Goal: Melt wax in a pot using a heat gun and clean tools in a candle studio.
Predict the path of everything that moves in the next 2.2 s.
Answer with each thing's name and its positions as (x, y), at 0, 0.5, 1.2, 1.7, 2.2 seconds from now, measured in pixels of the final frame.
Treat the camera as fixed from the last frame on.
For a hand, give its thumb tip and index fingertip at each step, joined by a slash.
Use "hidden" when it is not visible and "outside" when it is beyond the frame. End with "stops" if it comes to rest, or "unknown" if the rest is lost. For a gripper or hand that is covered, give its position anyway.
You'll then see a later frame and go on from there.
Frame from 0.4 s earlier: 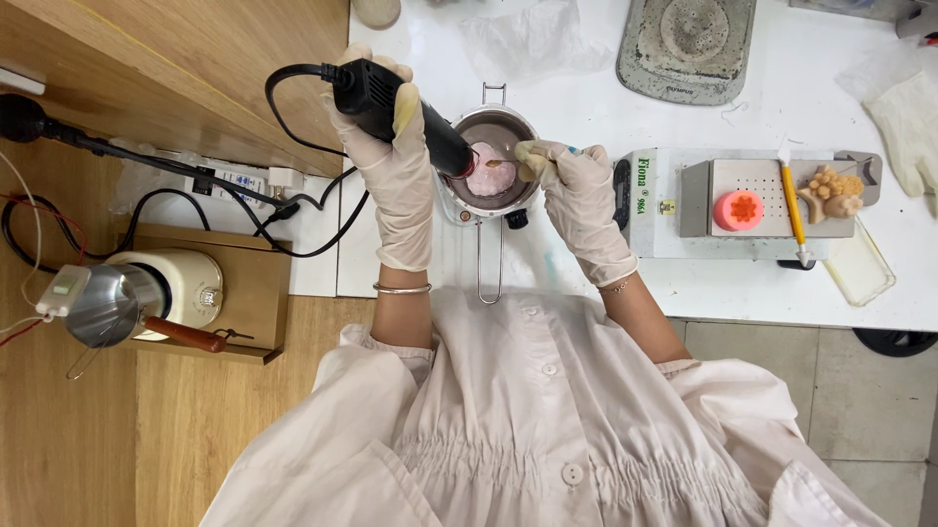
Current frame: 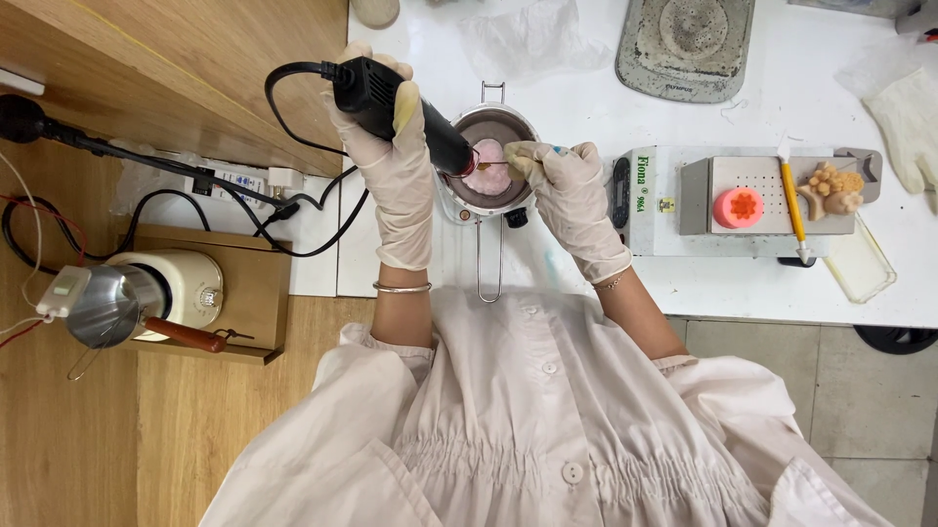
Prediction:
small gold metal spoon: (507, 162) (526, 153) (536, 156) (542, 154) (507, 169)
right hand: (517, 160)/(512, 153) (541, 145)/(534, 144) (571, 128)/(553, 145) (579, 126)/(563, 141) (522, 162)/(516, 156)

